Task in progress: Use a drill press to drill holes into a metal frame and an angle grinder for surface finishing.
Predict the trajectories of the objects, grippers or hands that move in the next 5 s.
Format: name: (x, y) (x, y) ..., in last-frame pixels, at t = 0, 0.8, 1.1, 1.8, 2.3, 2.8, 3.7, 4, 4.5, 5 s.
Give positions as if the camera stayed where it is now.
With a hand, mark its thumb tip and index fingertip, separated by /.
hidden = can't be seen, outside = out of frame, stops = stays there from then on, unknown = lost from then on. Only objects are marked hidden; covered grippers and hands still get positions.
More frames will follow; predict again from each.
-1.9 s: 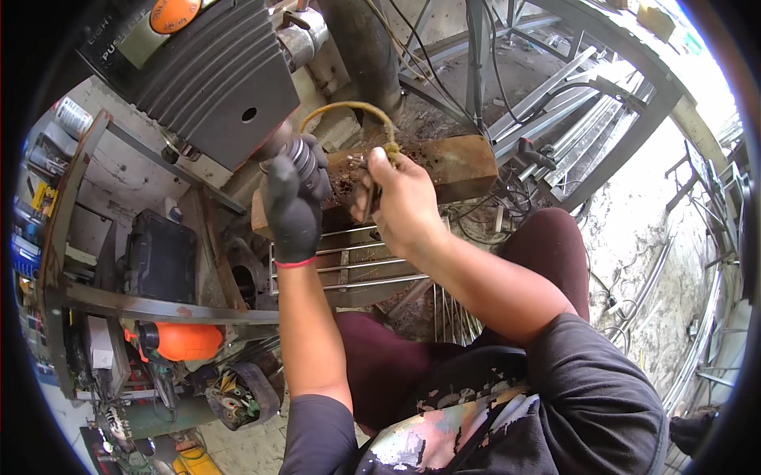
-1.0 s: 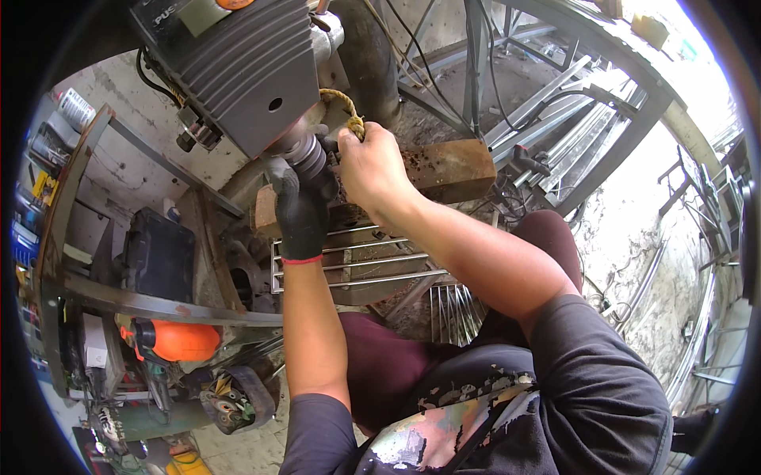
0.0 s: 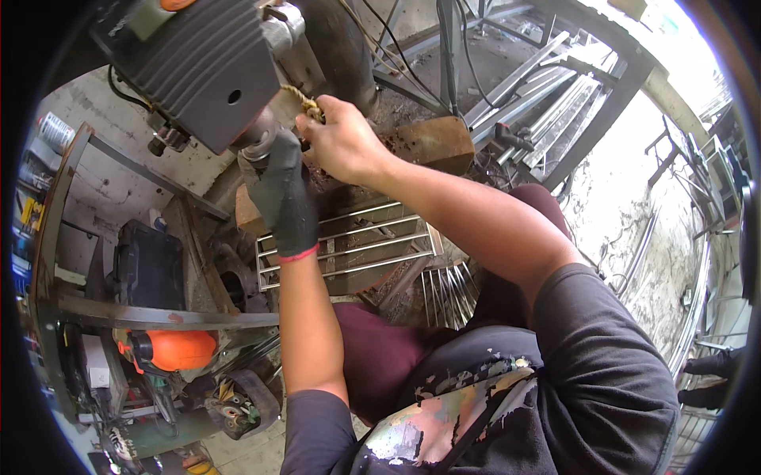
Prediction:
chuck key on yellow rope: (312, 119) (323, 131) (318, 127) (312, 153) (345, 156) (309, 195) (364, 132) (359, 168) (361, 151) (393, 161)
drill press chuck: (262, 145) (275, 142) (275, 142) (278, 145) (278, 152) stops
left hand: (255, 133)/(270, 125) (255, 150)/(267, 134) (254, 151)/(272, 130) (246, 150)/(272, 125) (229, 167)/(275, 125) (231, 161)/(287, 123) (230, 167)/(277, 128) (294, 173)/(304, 156) (310, 176)/(308, 165) (313, 172)/(306, 172)
right hand: (299, 115)/(306, 124) (311, 125)/(321, 139) (307, 124)/(315, 134) (306, 164)/(317, 152) (330, 163)/(340, 151) (310, 161)/(306, 178) (354, 157)/(368, 134) (362, 182)/(361, 152) (366, 160)/(360, 133) (400, 171)/(393, 148)

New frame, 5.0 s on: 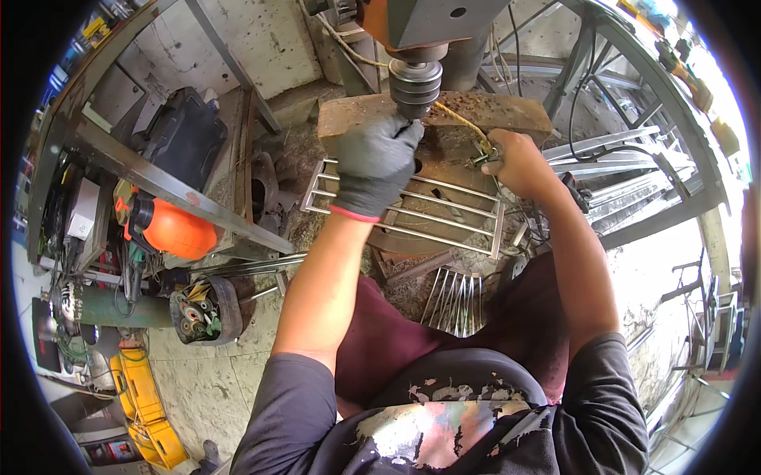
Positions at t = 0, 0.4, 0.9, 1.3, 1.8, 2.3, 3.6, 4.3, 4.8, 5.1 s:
chuck key on yellow rope: (487, 156) (491, 153) (471, 158) stops
twist drill bit: hidden hidden (398, 127) (410, 130) (424, 135) (467, 180) (496, 191) hidden hidden hidden
shallow gold rectangular tin: hidden hidden hidden hidden hidden hidden hidden (119, 206) (119, 206) (124, 190)
left hand: (422, 125)/(412, 121) (419, 126)/(404, 128) (414, 130)/(406, 126) (418, 127)/(416, 117) (430, 147)/(422, 142) (476, 185)/(472, 175) (502, 205)/(511, 191) (329, 239)/(307, 208) (124, 234)/(116, 230) (128, 211)/(120, 192)
right hand: (489, 168)/(491, 145) (488, 162)/(493, 137) (471, 159)/(476, 140) (427, 96)/(417, 44) (410, 96)/(445, 48) (484, 179)/(481, 181) (506, 204)/(500, 208) (515, 261)/(517, 258) (572, 257)/(569, 259) (593, 252)/(589, 249)

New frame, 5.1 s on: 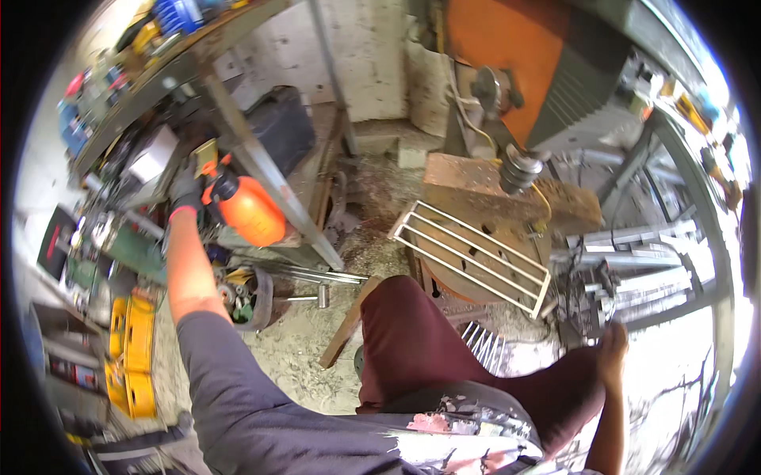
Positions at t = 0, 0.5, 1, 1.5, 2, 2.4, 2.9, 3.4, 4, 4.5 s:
shallow gold rectangular tin: (206, 156) (184, 158) (467, 330) (647, 294) (644, 426) hidden hidden hidden hidden hidden
orange pump sprayer: (246, 208) (246, 208) (246, 208) (252, 210) (326, 247) (424, 292) (557, 346) (604, 359) (629, 365) (693, 349)
left hand: (198, 175)/(196, 155) (186, 169)/(182, 166) (394, 327)/(400, 323) (281, 109)/(270, 106) (583, 160)/(562, 158) (645, 340)/(621, 344) (644, 360)/(625, 382) (654, 367)/(636, 383) (682, 359)/(660, 370) unknown
right hand: (610, 331)/(607, 328) (626, 334)/(626, 333) (483, 330)/(500, 305) (642, 261)/(638, 258) (654, 416)/(653, 419) outside unknown

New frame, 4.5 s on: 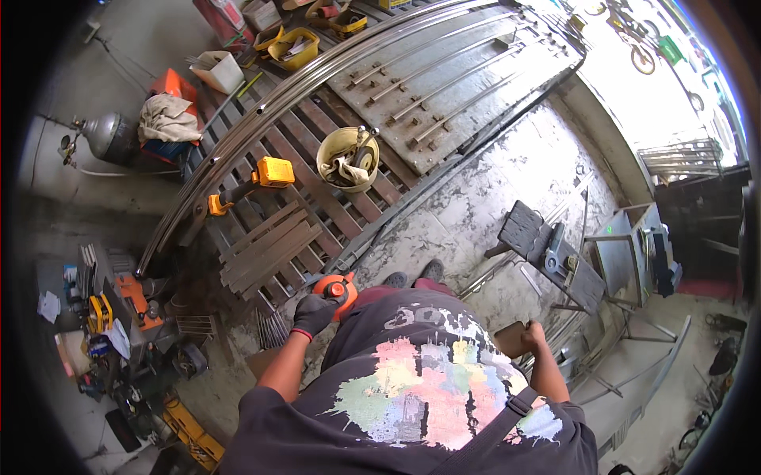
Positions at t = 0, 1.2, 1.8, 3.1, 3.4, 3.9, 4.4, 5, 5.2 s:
shallow gold rectangular tin: (512, 340) (625, 238) (636, 217) (640, 160) (657, 145) (671, 137) (664, 104) (660, 52) (653, 35)
orange pump sprayer: (335, 296) (541, 208) (584, 205) (611, 164) (631, 148) (641, 146) (636, 111) (636, 60) (629, 44)
yellow cordless angle grinder: (244, 188) (244, 188) (242, 196) (441, 21) (553, 35) (598, 25) (569, 16) (581, 8) (581, 8)
left hand: (342, 297)/(332, 304) (389, 173)/(386, 168) (236, 169)/(247, 171) (439, 39)/(436, 49) (537, 25)/(542, 33) (581, 28)/(580, 32) (555, 23)/(554, 25) (567, 20)/(559, 21) (561, 18)/(555, 20)
right hand: (525, 331)/(525, 327) (623, 200)/(609, 193) (633, 199)/(626, 190) (644, 154)/(636, 151) (658, 137)/(651, 134) (671, 132)/(665, 128) (658, 97)/(655, 96) (649, 45)/(650, 46) (642, 30)/(643, 29)

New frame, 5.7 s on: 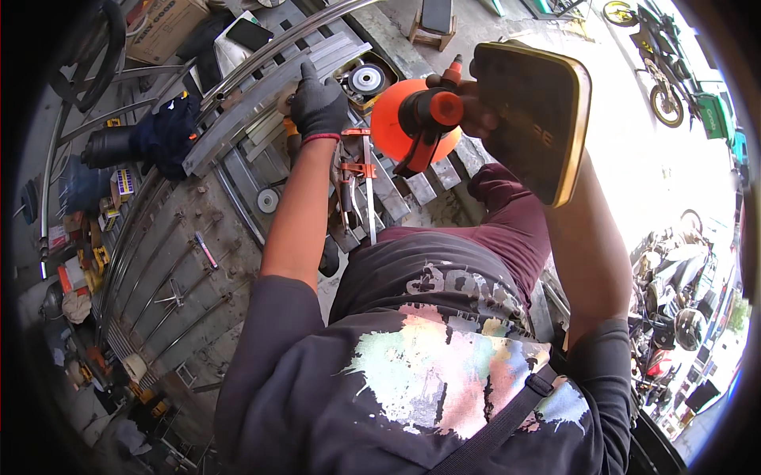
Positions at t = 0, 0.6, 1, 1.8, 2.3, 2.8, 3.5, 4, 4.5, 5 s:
twist drill bit: hidden hidden hidden (512, 137) (495, 152) (468, 142) (519, 145) stops
shallow gold rectangular tin: (533, 119) (499, 70) (476, 96) (472, 138) (451, 145) (424, 138) (465, 134) stops
orange pump sprayer: (415, 121) (404, 120) (403, 129) (417, 122) (416, 142) (387, 192) stops
orange bar clamp: (365, 180) (352, 152) (320, 146) (330, 174) hidden hidden hidden hidden hidden hidden
left hand: (328, 83)/(307, 69) (368, 182)/(372, 173) (355, 174)/(353, 158) (419, 157)/(409, 144) (384, 123)/(394, 136) (370, 135)/(379, 154) (390, 139)/(400, 153) stops
right hand: (481, 68)/(449, 60) (479, 47)/(462, 45) (440, 48)/(423, 68) (492, 145)/(489, 144) (467, 155)/(475, 154) (437, 143)/(455, 149) (482, 144)/(492, 144) (486, 136)/(495, 139) (483, 138)/(503, 146) (484, 139)/(503, 146)

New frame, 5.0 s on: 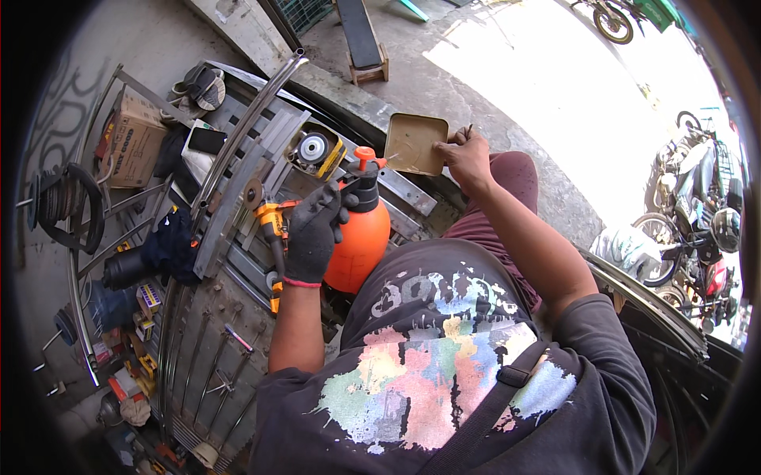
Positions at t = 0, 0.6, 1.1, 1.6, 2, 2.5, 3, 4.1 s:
twist drill bit: (468, 129) (467, 132) (461, 134) (461, 135) (461, 136) (466, 132) (469, 130) (437, 151)
shallow gold rectangular tin: (416, 144) (413, 151) (409, 159) (409, 158) (410, 160) (412, 152) (414, 147) (401, 175)
orange pump sprayer: (356, 234) (354, 235) (354, 235) (354, 235) (354, 235) (354, 236) (354, 238) (206, 322)
left hand: (335, 189)/(349, 195) (332, 191)/(347, 195) (330, 193)/(344, 196) (331, 195)/(341, 194) (332, 195)/(343, 195) (332, 197)/(343, 199) (331, 197)/(343, 200) (150, 368)/(161, 347)
right hand: (435, 144)/(454, 143) (433, 148)/(450, 145) (428, 156)/(448, 151) (428, 157)/(450, 151) (430, 158)/(448, 153) (429, 150)/(449, 146) (432, 146)/(448, 142) (414, 171)/(424, 166)

